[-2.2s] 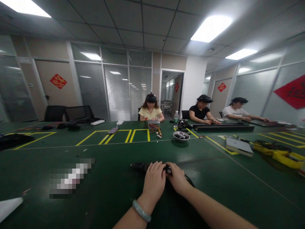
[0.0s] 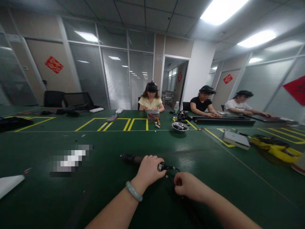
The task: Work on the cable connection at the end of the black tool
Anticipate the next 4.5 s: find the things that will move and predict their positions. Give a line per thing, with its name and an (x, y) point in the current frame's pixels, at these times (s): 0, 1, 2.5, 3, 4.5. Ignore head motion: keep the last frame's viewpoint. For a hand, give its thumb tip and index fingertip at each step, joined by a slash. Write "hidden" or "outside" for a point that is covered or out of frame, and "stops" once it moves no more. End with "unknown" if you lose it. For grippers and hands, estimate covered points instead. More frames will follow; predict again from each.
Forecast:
right hand: (167, 191)/(165, 189) (159, 168)/(159, 167) (159, 175)/(158, 173) (160, 170)/(160, 172) (160, 170)/(160, 172)

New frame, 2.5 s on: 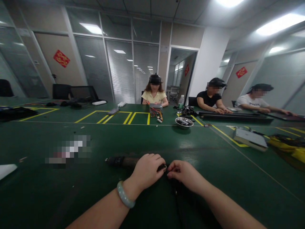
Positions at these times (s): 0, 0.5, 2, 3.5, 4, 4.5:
right hand: (158, 176)/(157, 173) (160, 170)/(160, 172) stops

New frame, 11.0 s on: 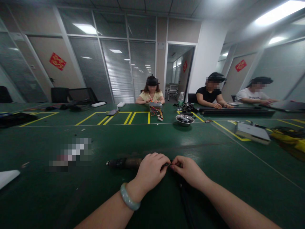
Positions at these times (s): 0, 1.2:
left hand: (155, 167)/(159, 166) (92, 141)/(87, 139)

